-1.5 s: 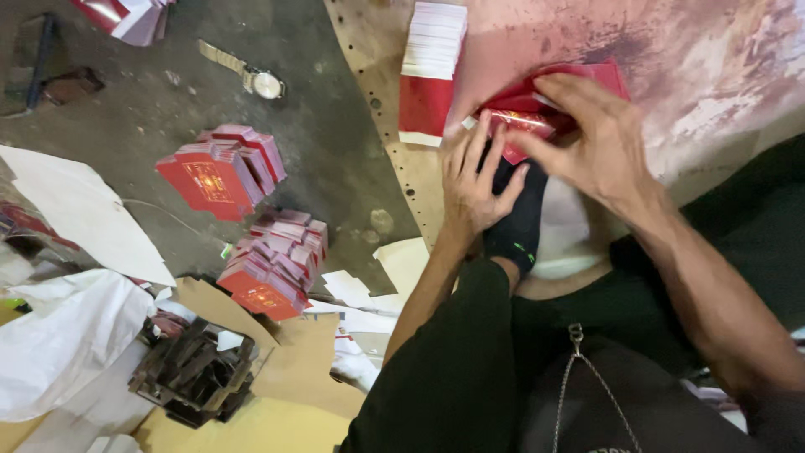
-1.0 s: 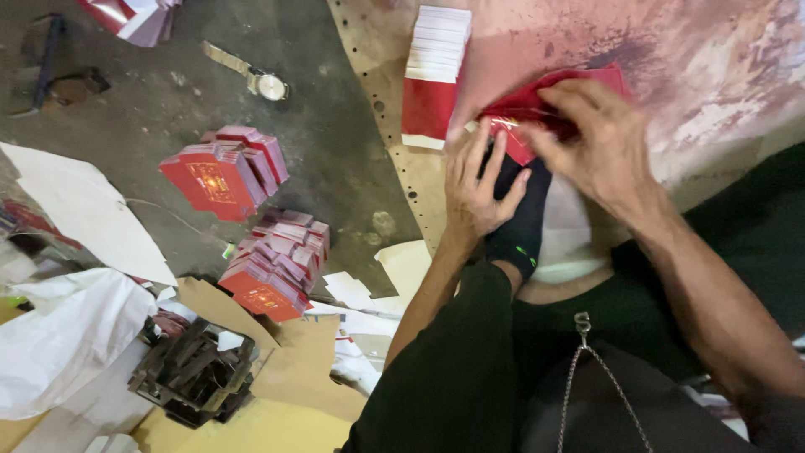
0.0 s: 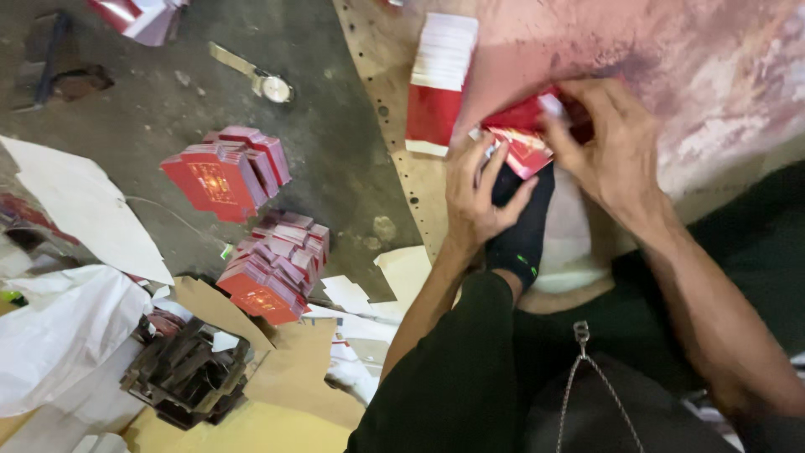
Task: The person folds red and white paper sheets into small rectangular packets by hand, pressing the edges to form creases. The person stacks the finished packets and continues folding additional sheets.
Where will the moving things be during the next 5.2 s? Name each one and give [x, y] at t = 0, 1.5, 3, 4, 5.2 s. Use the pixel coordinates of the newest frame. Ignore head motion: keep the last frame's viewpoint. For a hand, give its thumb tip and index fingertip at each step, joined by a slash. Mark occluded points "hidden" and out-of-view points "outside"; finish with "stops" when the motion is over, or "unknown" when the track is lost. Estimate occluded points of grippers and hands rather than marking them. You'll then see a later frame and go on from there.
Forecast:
stack of folded red paper packets: [535, 122] [571, 98] [607, 107] hidden hidden
stack of red and white paper sheets: [440, 84] [440, 84] [541, 149] [555, 125] [552, 136]
left hand: [530, 175]/[498, 135] [594, 195]/[601, 120] [530, 169]/[530, 142] [525, 178]/[536, 142] [537, 186]/[535, 146]
right hand: [539, 125]/[550, 97] [612, 134]/[620, 110] [549, 166]/[572, 166] [582, 132]/[600, 90] [586, 129]/[601, 119]

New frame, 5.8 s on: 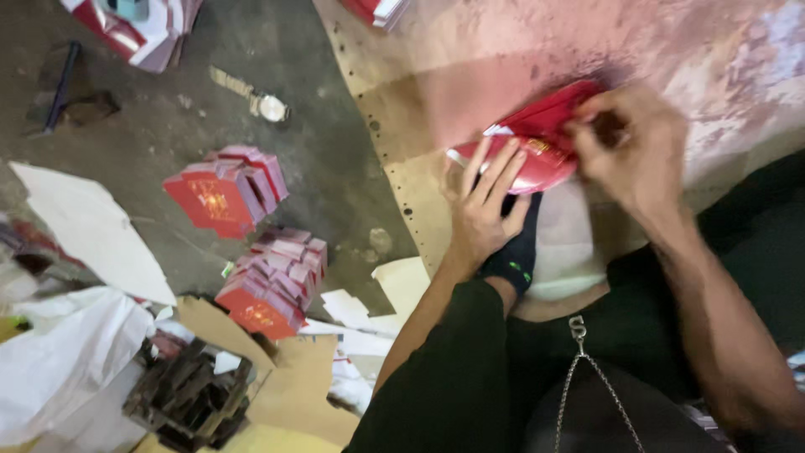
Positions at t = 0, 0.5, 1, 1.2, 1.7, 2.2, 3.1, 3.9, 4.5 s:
stack of red and white paper sheets: [535, 141] [528, 121] [526, 109] [526, 107] [523, 110] [530, 121] [516, 111] stops
left hand: [523, 177]/[519, 136] [525, 172]/[516, 131] [528, 173]/[513, 129] [528, 171]/[514, 126] [531, 171]/[511, 125] [532, 169]/[506, 124] [513, 162]/[497, 119] [509, 161]/[496, 120] [506, 161]/[493, 121]
right hand: [575, 101]/[586, 78] [563, 110]/[580, 78] [565, 107]/[575, 86] [561, 98]/[570, 78] [552, 101]/[566, 71] [552, 98]/[568, 76] [529, 122]/[548, 94] [535, 102]/[548, 75] [534, 101]/[546, 73]

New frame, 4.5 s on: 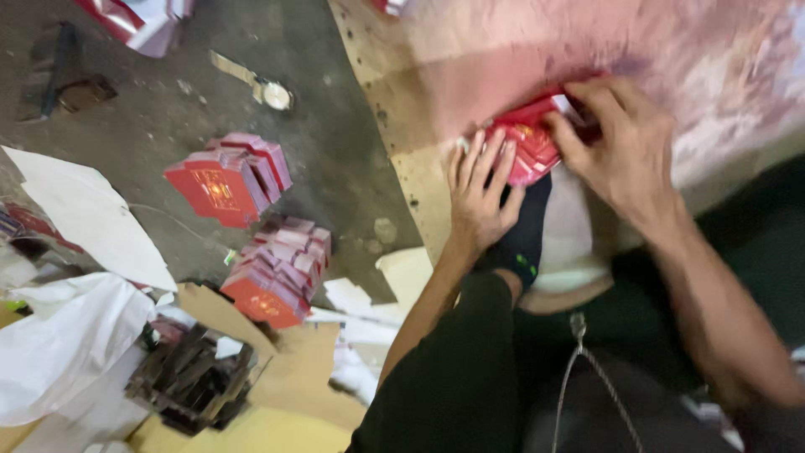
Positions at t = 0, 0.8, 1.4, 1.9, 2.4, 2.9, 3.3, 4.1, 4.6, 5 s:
stack of red and white paper sheets: [528, 133] [523, 135] [524, 141] [521, 141] [518, 150] [518, 146] [518, 137] [521, 152] [517, 140] [516, 145]
left hand: [517, 182]/[508, 144] [512, 178]/[501, 139] [510, 179]/[499, 137] [510, 182]/[494, 144] [505, 185]/[491, 149] [507, 183]/[491, 148] [505, 182]/[493, 151] [498, 182]/[498, 154] [495, 177]/[494, 153] [485, 178]/[491, 153]
right hand: [550, 129]/[563, 103] [527, 149]/[548, 105] [548, 125]/[555, 104] [540, 130]/[551, 106] [536, 135]/[547, 115] [517, 157]/[534, 126] [531, 142]/[542, 116] [532, 131]/[540, 110] [527, 136]/[540, 116] [523, 137]/[533, 117]

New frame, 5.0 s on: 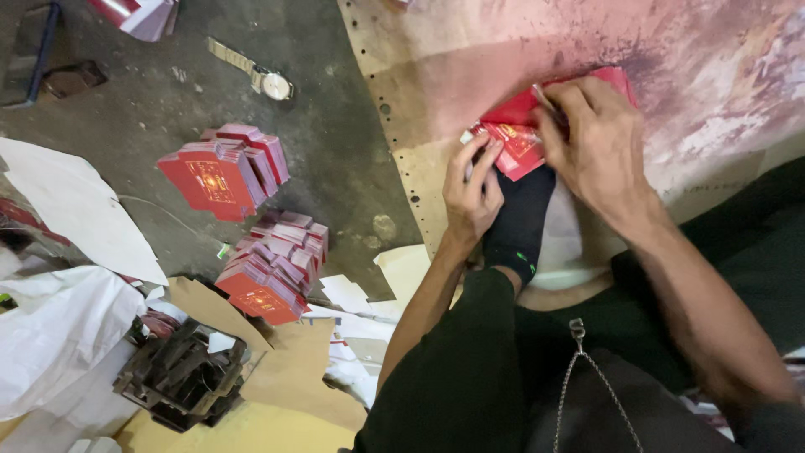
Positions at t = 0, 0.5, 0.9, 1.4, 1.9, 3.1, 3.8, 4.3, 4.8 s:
stack of red and white paper sheets: [522, 128] [522, 120] [523, 113] [541, 107] [572, 125] [568, 151] [569, 84] [536, 90] [574, 125]
left hand: [488, 163]/[495, 137] [489, 164]/[493, 136] [488, 161]/[489, 135] [487, 140]/[471, 119] [537, 122]/[520, 88] [560, 161]/[562, 143] [538, 133]/[564, 58] [562, 138]/[507, 68] [545, 139]/[539, 113]
right hand: [531, 120]/[542, 99] [530, 123]/[541, 102] [525, 136]/[539, 108] [522, 133]/[531, 104] [582, 127]/[613, 95] [597, 113]/[596, 87] [529, 206]/[567, 122] [634, 130]/[583, 45] [558, 188]/[586, 135]

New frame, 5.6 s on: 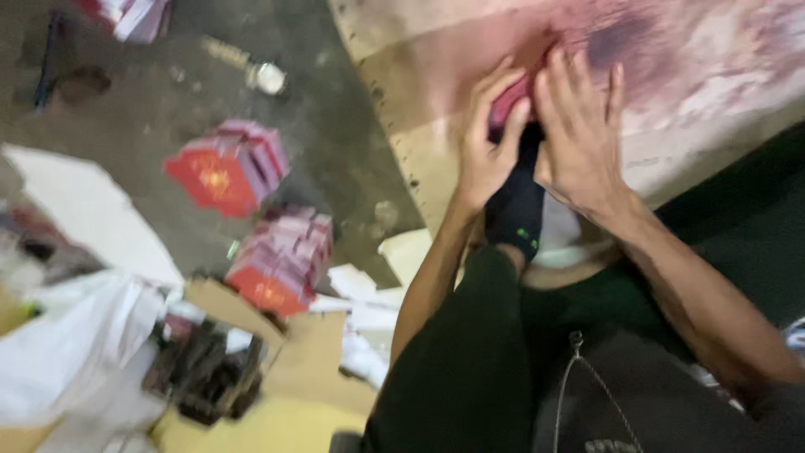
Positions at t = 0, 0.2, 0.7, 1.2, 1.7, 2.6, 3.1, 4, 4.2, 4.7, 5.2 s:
stack of red and white paper sheets: [521, 96] [550, 96] [566, 169] [528, 79] [544, 117] [534, 123] [534, 88] [569, 149] [549, 116] [557, 94] [614, 47]
left hand: [523, 122]/[513, 98] [535, 131]/[523, 91] [574, 197]/[543, 156] [505, 114]/[494, 79] [536, 133]/[517, 93] [522, 146]/[506, 101] [529, 109]/[513, 77] [569, 162]/[554, 130] [533, 137]/[527, 107] [542, 116]/[553, 90] [581, 75]/[589, 55]
right hand: [554, 149]/[563, 83] [562, 124]/[580, 39] [686, 95]/[565, 144] [514, 191]/[549, 91] [560, 173]/[618, 70] [545, 146]/[583, 59] [554, 106]/[592, 12] [638, 52]/[597, 98] [600, 108]/[588, 91] [571, 81]/[586, 30] [640, 53]/[662, 5]

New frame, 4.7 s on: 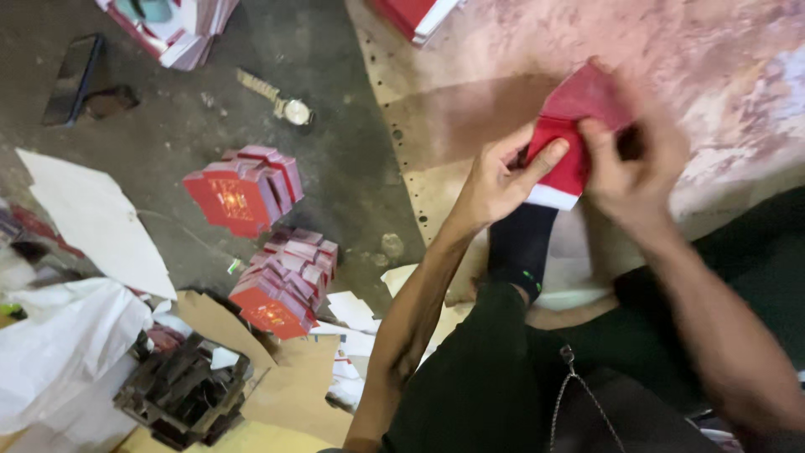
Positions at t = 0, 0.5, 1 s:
stack of red and white paper sheets: [574, 136] [629, 97] outside
left hand: [558, 154]/[568, 131] [597, 119]/[604, 101] outside
right hand: [589, 126]/[606, 83] [653, 104]/[676, 64] outside

